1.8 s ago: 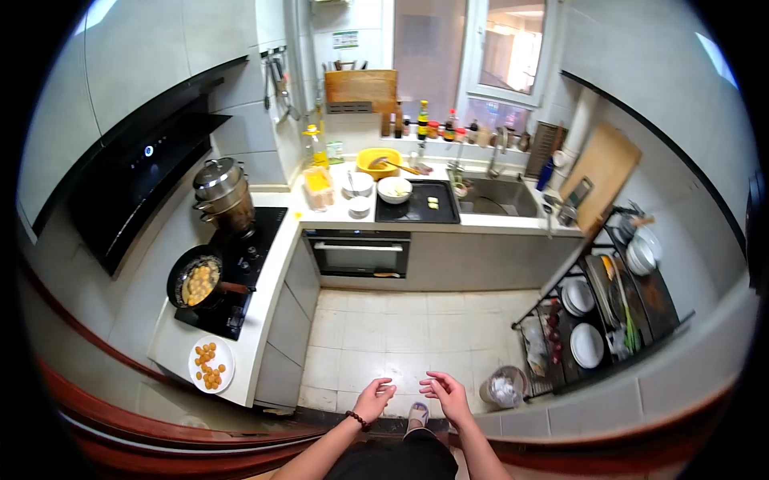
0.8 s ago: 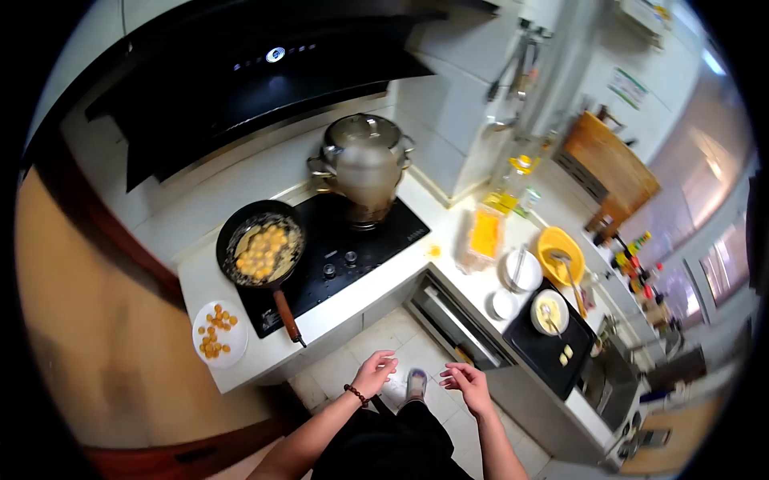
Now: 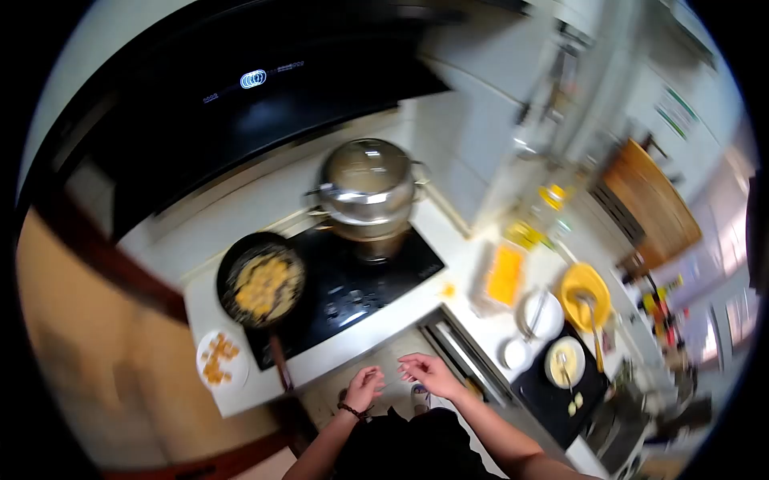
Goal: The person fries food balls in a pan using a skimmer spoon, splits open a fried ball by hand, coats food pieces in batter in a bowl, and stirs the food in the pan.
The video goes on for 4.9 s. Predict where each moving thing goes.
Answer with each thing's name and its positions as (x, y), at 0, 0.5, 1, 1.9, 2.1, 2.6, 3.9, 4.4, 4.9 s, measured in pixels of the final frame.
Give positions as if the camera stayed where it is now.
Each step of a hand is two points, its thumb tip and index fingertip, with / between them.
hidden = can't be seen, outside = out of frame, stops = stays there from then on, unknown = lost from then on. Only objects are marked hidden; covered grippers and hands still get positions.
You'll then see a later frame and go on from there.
metal skimmer spoon with yellow handle: (591, 310) (591, 310) (589, 306) (379, 268) (307, 260) (291, 257) (258, 293) (272, 253) (285, 265)
left hand: (378, 374)/(377, 370) (490, 369)/(487, 366) (563, 355)/(560, 350) (363, 359)/(359, 351) (282, 368)/(281, 363) (246, 349)/(246, 344) (238, 353)/(241, 349) stops
right hand: (409, 366)/(402, 361) (567, 375)/(566, 373) (599, 353)/(602, 349) (460, 331)/(453, 327) (365, 310)/(361, 297) (306, 292)/(309, 284) (274, 323)/(277, 319) (285, 283)/(283, 270) (305, 282)/(297, 270)

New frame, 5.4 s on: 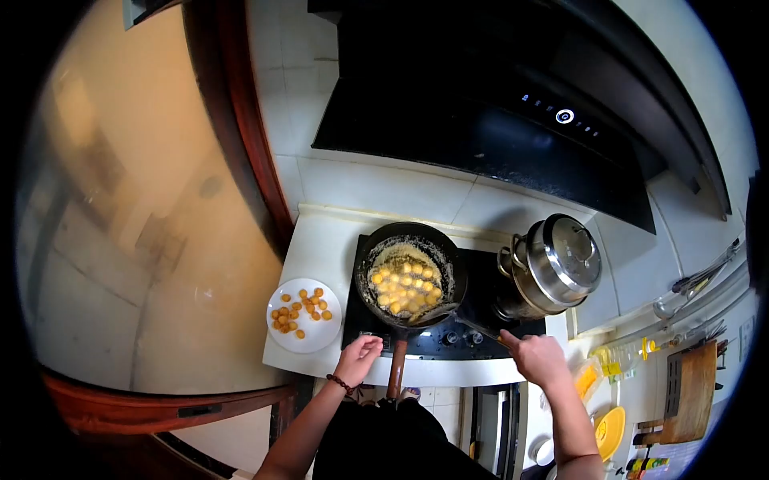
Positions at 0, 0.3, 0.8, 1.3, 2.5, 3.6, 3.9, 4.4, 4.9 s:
metal skimmer spoon with yellow handle: (452, 314) (442, 283) (447, 274) (432, 279) (407, 291) (453, 285) (469, 295) (449, 294) (442, 255)
right hand: (519, 348)/(505, 331) (493, 330)/(486, 309) (476, 311)/(476, 292) (461, 324)/(456, 317) (447, 350)/(441, 335) (516, 328)/(498, 310) (540, 335)/(520, 320) (511, 334)/(493, 315) (484, 301)/(474, 282)

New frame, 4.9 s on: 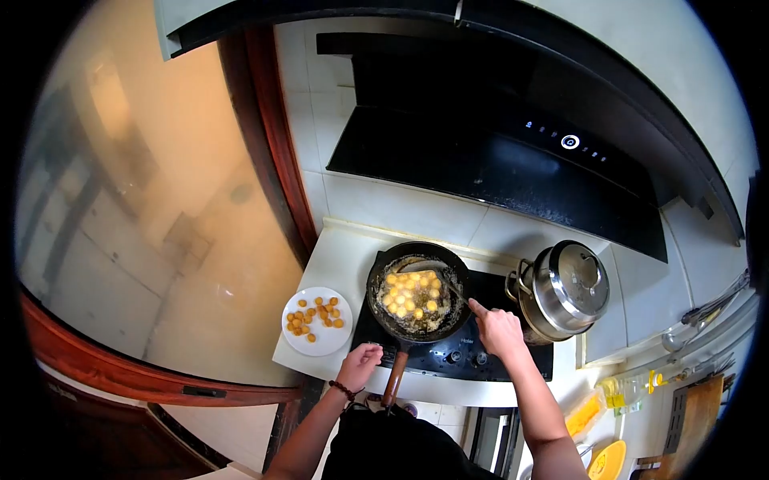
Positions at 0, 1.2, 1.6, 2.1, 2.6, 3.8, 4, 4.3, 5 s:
metal skimmer spoon with yellow handle: (445, 274) (462, 289) (440, 289) (465, 286) (449, 288) (445, 294) (447, 296) (458, 288) (451, 289)
right hand: (481, 320)/(473, 301) (483, 338)/(485, 322) (461, 350)/(462, 335) (468, 343)/(475, 331) (461, 338)/(460, 327) (468, 347)/(465, 334) (471, 351)/(470, 336) (471, 337)/(473, 322) (469, 340)/(469, 327)

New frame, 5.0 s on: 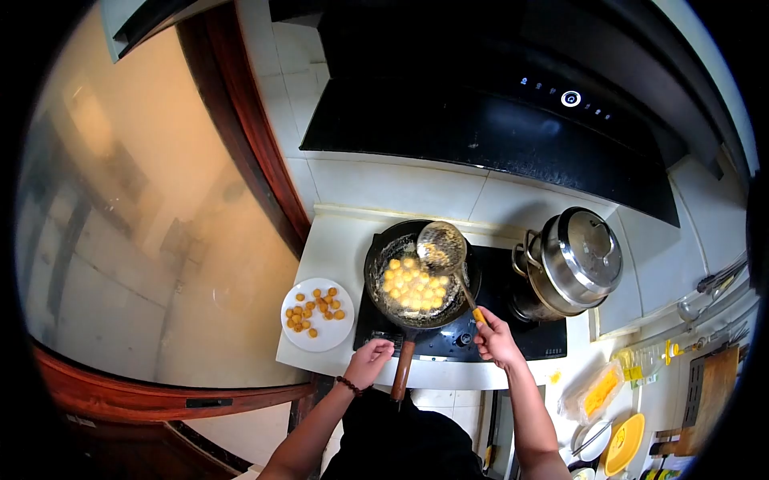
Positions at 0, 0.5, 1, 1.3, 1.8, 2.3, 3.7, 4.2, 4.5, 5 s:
metal skimmer spoon with yellow handle: (454, 269) (438, 269) (447, 272) (470, 278) (436, 270) (428, 268) (431, 272) (418, 266) (451, 270) (416, 269)
left hand: (391, 351)/(391, 345) (385, 351)/(386, 347) (388, 351)/(388, 347) (388, 346)/(390, 342) (364, 335)/(367, 331) (347, 330)/(352, 327) stops
right hand: (478, 324)/(477, 309) (457, 318)/(457, 305) (476, 326)/(470, 314) (484, 331)/(481, 319) (435, 320)/(444, 309) (438, 321)/(436, 311) (422, 320)/(433, 308) (427, 318)/(426, 308) (448, 325)/(456, 311) (418, 318)/(423, 305)

